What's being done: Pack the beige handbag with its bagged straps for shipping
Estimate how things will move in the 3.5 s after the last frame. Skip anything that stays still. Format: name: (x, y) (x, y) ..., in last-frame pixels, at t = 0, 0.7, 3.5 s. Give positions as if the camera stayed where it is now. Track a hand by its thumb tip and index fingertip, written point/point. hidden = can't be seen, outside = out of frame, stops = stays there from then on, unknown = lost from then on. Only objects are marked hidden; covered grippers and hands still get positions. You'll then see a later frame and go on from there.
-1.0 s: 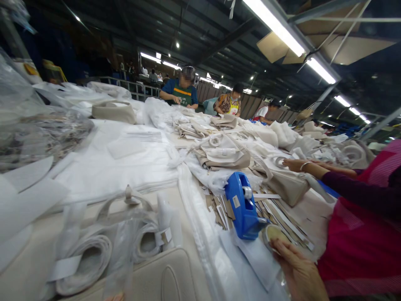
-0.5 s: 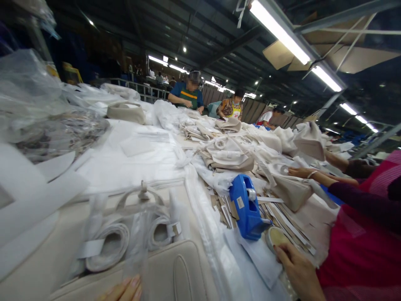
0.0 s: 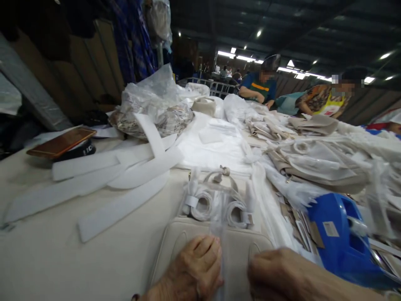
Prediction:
left hand: (228, 273)/(225, 253) (225, 266)/(219, 259) (225, 277)/(223, 255)
right hand: (254, 280)/(269, 299) (220, 217)/(222, 216) (243, 252)/(244, 266)

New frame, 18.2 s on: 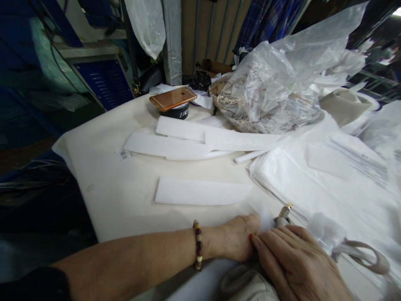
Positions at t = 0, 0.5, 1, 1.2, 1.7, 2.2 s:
beige handbag with bagged straps: (260, 286) (250, 282) (240, 272) (244, 277) (253, 286) outside
white foam strip: (251, 238) (215, 277) (221, 254) (230, 250) (234, 250) (237, 250)
left hand: (256, 250)/(253, 248) (257, 249)/(262, 264) (195, 298)/outside outside/(200, 300) (224, 288)/(219, 282) (245, 283)/(245, 283)
right hand: (257, 245)/(262, 266) (261, 243)/(244, 232) (251, 237)/(240, 232) (249, 231)/(238, 232) (246, 229)/(239, 237) (243, 231)/(237, 240)

